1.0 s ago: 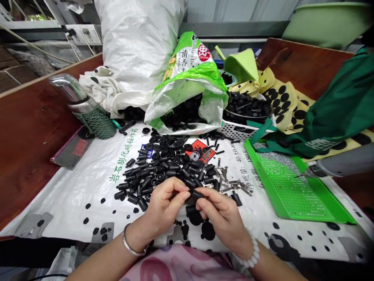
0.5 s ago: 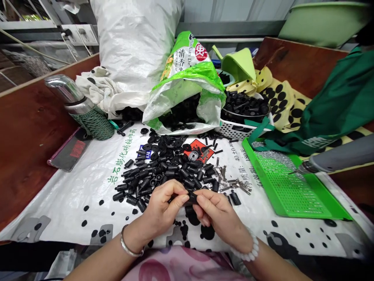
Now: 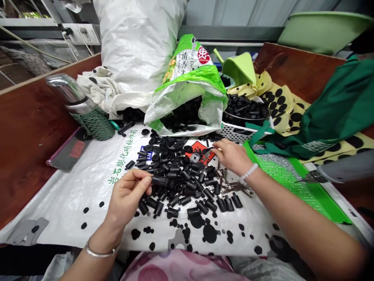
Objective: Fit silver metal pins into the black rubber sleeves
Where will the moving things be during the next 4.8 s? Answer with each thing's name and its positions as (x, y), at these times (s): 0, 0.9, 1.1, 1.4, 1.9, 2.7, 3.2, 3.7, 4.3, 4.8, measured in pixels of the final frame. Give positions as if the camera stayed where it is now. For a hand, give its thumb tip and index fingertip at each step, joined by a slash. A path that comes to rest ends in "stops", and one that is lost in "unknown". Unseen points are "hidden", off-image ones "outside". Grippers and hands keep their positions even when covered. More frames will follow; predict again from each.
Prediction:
black rubber sleeve: hidden hidden hidden hidden hidden (217, 157) (225, 167) (226, 171) (219, 174) (185, 164)
small dark pin: hidden (215, 160) (222, 157) (228, 157) (239, 155) (228, 161) (231, 167) (232, 170) hidden hidden
left hand: (150, 178)/(148, 178) (181, 156)/(178, 159) (180, 154)/(179, 155) (202, 147)/(197, 148) unknown
right hand: (213, 149)/(212, 148) (220, 167)/(215, 160) (226, 164)/(220, 156) (231, 161)/(227, 159) (242, 160)/(237, 159) (234, 165)/(230, 160) (232, 170)/(230, 165) (233, 172)/(230, 175) (225, 173)/(226, 180) (227, 161)/(219, 168)

